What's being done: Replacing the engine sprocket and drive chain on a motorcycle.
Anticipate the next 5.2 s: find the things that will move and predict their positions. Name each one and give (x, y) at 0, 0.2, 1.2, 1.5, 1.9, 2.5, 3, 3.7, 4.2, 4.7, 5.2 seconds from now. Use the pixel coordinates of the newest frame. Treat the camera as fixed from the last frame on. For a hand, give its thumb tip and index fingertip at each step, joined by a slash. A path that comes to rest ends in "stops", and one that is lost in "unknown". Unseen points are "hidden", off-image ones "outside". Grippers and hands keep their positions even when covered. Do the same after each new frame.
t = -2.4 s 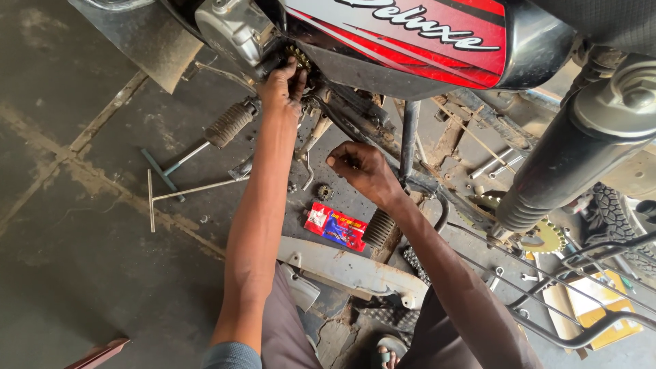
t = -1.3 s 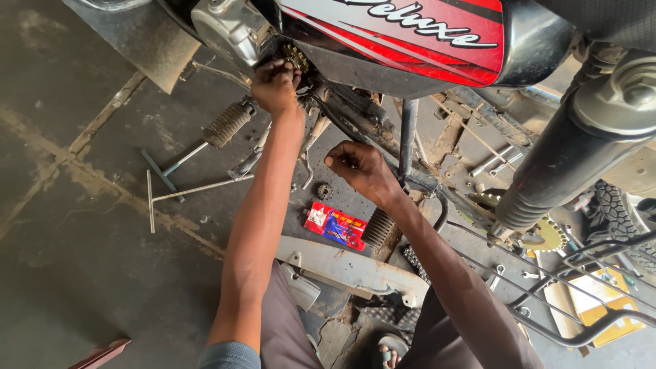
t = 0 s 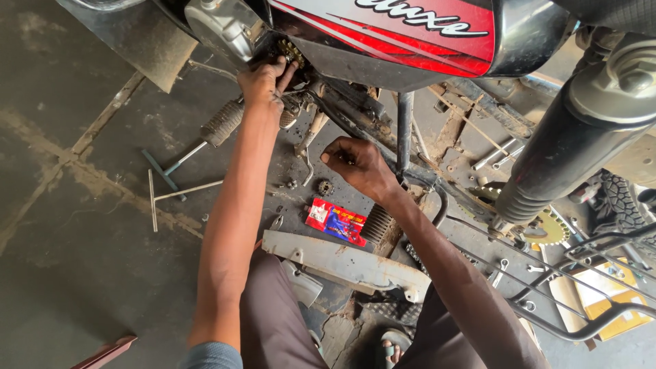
small gold engine sprocket: (291, 52) (291, 52) (292, 50) (290, 47) (287, 46) (289, 43) (287, 43) (287, 40) stops
left hand: (284, 67)/(268, 52) (284, 60)/(257, 49) (296, 61)/(282, 46) (294, 59)/(280, 47) (288, 55)/(283, 49) (290, 58)/(279, 38) (286, 59)/(275, 33) (289, 50)/(281, 41) (289, 50)/(283, 39) (288, 57)/(282, 34) (289, 57)/(277, 31)

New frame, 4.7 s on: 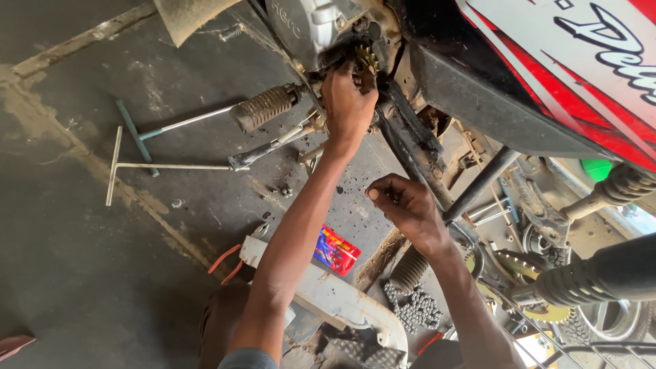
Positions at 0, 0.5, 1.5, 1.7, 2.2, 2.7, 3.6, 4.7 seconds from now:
small gold engine sprocket: (366, 62) (364, 62) (365, 60) (366, 60) (363, 61) (367, 52) (369, 68) (403, 70)
left hand: (361, 81)/(364, 57) (363, 83)/(362, 52) (360, 74)/(352, 56) (360, 75)/(353, 57) (359, 70)/(349, 56) (382, 56)/(365, 54) (364, 59)/(358, 58) (384, 47)/(373, 60)
right hand: (371, 198)/(369, 195) (368, 199)/(366, 196) (368, 200)/(366, 197) (368, 198)/(367, 196) (369, 198)/(369, 198) (373, 199)/(373, 197) (372, 203)/(374, 203) (381, 202)/(380, 209)

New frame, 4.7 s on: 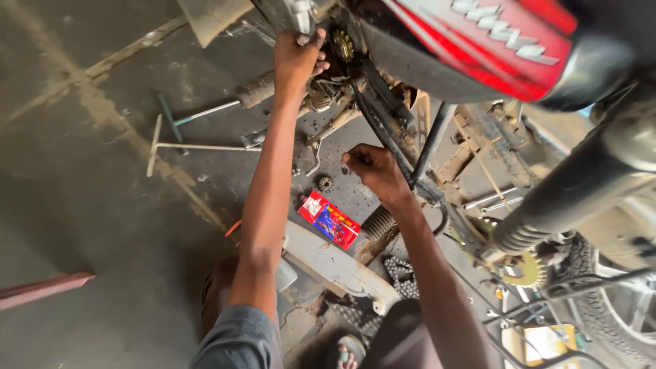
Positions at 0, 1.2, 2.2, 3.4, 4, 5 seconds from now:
left hand: (319, 28)/(315, 41) (292, 140)/(301, 140) (141, 56)/(167, 74) (375, 56)/(390, 50) (380, 61)/(399, 50) (383, 48)/(398, 43)
right hand: (341, 163)/(344, 170) (395, 137)/(401, 139) (361, 79)/(360, 86) (396, 50)/(406, 48) (405, 53)/(413, 49) (411, 47)/(413, 52)

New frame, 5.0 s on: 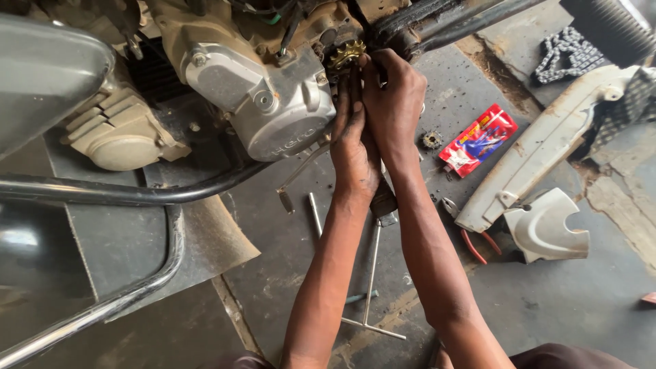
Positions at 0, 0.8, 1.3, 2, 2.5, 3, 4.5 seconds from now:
left hand: (358, 103)/(349, 71) (349, 107)/(340, 79) (342, 116)/(336, 94) (356, 112)/(354, 84) (358, 120)/(353, 96) (361, 117)/(358, 91) (357, 104)/(348, 78)
right hand: (366, 56)/(371, 55) (347, 68)/(359, 60) (336, 79)/(353, 73) (363, 62)/(372, 64) (355, 74)/(372, 73) (366, 71)/(379, 68) (363, 96)/(357, 80)

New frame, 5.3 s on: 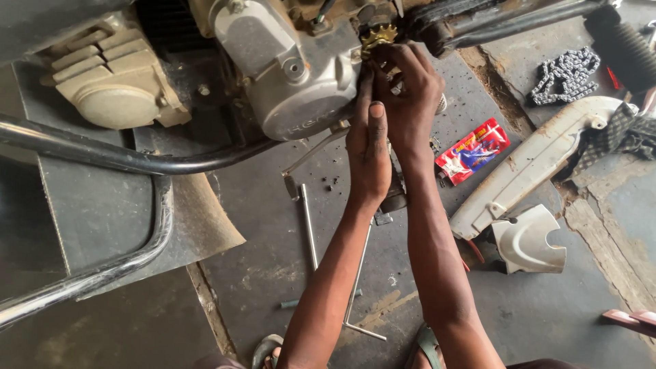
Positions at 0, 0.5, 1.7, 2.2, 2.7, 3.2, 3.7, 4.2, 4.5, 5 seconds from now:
silver T-handle socket wrench: (358, 272) (358, 272) (358, 272) (358, 272) (358, 272) (384, 241) (485, 225) (461, 173) (462, 157) (460, 148)
left hand: (376, 109)/(367, 70) (370, 107)/(369, 67) (361, 110)/(375, 83) (361, 108)/(378, 93) (371, 103)/(393, 101) (396, 240)/(379, 226) (486, 231)/(487, 237) (446, 127)/(463, 112) (454, 121)/(461, 100) (458, 120)/(468, 97)

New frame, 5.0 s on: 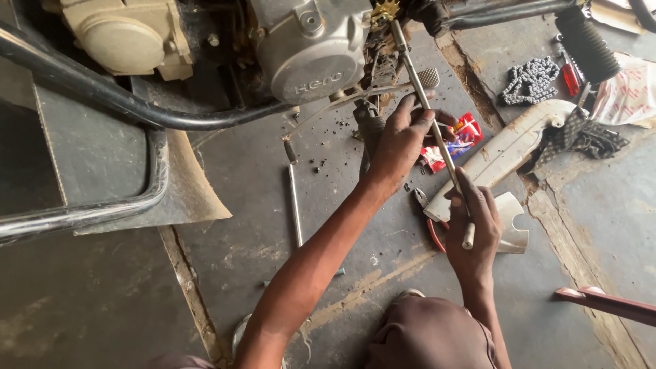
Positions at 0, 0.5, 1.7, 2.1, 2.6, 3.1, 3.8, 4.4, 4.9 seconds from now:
silver T-handle socket wrench: (433, 125) (438, 116) (441, 119) (436, 125) (435, 124) (426, 124) (415, 119) (418, 120) (414, 123)
left hand: (429, 109)/(437, 91) (454, 139)/(462, 130) (454, 125)/(452, 117) (459, 138)/(454, 133) (454, 131)/(452, 119) (442, 127)/(447, 112) (430, 117)/(429, 106) (434, 117)/(428, 105) (425, 114)/(426, 95)
right hand: (455, 195)/(460, 170) (479, 181)/(471, 162) (450, 228)/(465, 208) (475, 215)/(499, 196) (470, 210)/(478, 194) (452, 213)/(453, 195) (490, 229)/(494, 219) (477, 218)/(502, 207) (485, 240)/(497, 223)

